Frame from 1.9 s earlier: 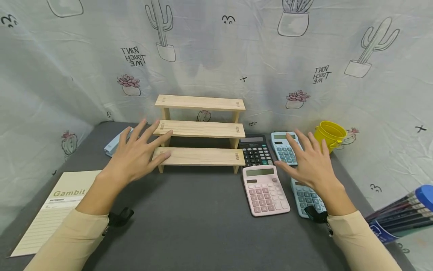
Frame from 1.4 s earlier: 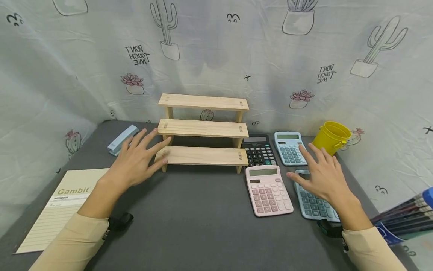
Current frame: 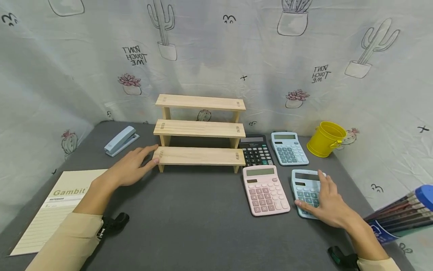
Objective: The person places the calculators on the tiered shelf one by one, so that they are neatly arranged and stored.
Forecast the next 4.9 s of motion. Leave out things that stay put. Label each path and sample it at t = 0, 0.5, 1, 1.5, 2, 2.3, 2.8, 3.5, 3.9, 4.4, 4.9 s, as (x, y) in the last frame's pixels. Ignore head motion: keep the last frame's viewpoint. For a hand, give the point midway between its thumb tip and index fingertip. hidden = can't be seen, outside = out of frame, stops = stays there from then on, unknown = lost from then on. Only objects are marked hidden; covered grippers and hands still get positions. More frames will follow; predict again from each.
light blue calculator: (311, 193) (310, 194) (311, 193) (313, 178) (303, 159) (291, 151) (268, 136) (238, 117) (220, 106) (202, 103) (188, 101)
right hand: (309, 187) (308, 189) (312, 187) (314, 174) (305, 157) (292, 148) (269, 135) (239, 115) (219, 105) (201, 101) (186, 97)

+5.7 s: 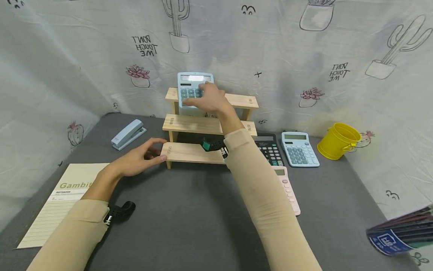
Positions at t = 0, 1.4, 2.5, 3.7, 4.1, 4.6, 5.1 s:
right hand: (189, 91) (195, 94) (236, 126) (266, 167) (273, 177) (269, 183) (272, 185)

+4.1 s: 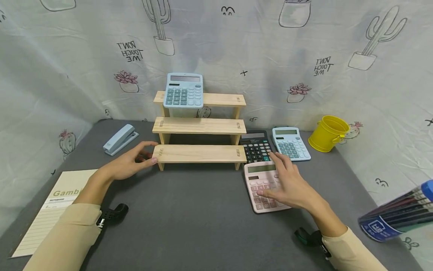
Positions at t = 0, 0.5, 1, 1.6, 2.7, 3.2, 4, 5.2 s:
pink calculator: (267, 187) (267, 186) (267, 185) (271, 184) (270, 161) (260, 147) (242, 118) (222, 96)
right hand: (264, 173) (260, 179) (263, 181) (269, 181) (269, 159) (258, 145) (240, 115) (216, 92)

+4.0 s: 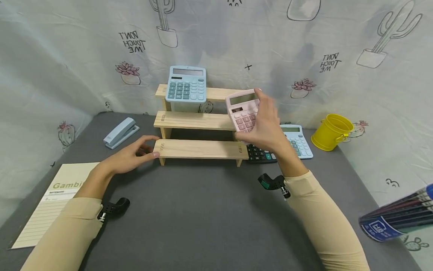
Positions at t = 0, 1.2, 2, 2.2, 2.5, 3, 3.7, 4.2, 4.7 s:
pink calculator: (246, 114) (226, 91) (226, 90) (225, 90) stops
right hand: (244, 111) (220, 86) (213, 89) (214, 94) (216, 94) (214, 94) (220, 92) (235, 104) (255, 110)

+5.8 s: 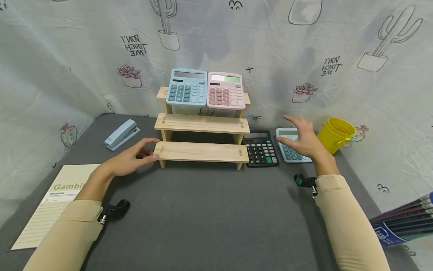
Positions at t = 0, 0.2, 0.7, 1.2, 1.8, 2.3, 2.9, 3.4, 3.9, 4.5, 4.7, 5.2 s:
light blue calculator: (294, 145) (294, 145) (294, 145) (292, 145) (292, 146) (293, 143) (295, 138) (291, 133) (277, 134) (254, 139) (248, 140) (232, 140)
right hand: (279, 128) (279, 131) (280, 137) (280, 141) (281, 146) (283, 145) (284, 140) (280, 136) (266, 142) (244, 148) (238, 150) (223, 151)

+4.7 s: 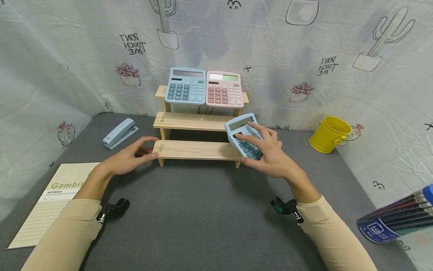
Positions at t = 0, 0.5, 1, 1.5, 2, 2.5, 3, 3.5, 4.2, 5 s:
light blue calculator: (247, 136) (231, 136) (217, 133) (205, 130) (196, 124) (189, 121) (185, 119) (185, 116) stops
right hand: (236, 148) (222, 148) (209, 145) (197, 140) (186, 133) (176, 125) (172, 125) (173, 122) stops

